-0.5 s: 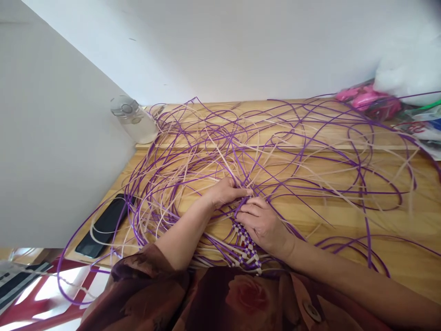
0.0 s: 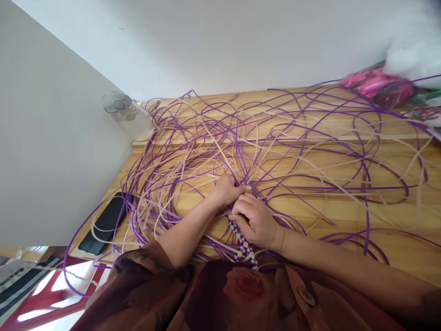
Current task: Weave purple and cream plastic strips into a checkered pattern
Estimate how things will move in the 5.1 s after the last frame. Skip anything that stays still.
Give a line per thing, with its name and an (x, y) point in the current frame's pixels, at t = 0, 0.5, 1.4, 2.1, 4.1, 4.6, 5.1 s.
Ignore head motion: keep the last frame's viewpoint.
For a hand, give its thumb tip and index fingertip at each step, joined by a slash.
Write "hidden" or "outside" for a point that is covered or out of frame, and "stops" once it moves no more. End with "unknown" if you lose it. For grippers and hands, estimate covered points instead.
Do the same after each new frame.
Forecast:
purple and cream woven strip piece: (243, 230) (249, 221) (251, 223) stops
left hand: (253, 188)/(243, 192) (254, 181)/(247, 190) (259, 196)/(254, 193) (261, 196)/(258, 190) (259, 195)/(254, 193) (259, 196)/(253, 194) (260, 193)/(257, 191)
right hand: (231, 214)/(237, 221) (259, 182)/(251, 180) (264, 188)/(255, 186) (258, 186)/(261, 185) unknown

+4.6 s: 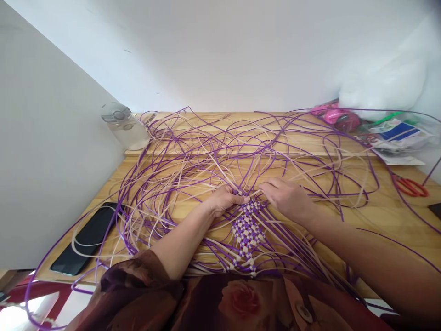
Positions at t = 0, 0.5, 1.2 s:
left hand: (253, 202)/(247, 201) (254, 198)/(250, 197) (256, 200)/(253, 194)
right hand: (264, 192)/(261, 193) (252, 188)/(258, 191) (251, 188)/(254, 191)

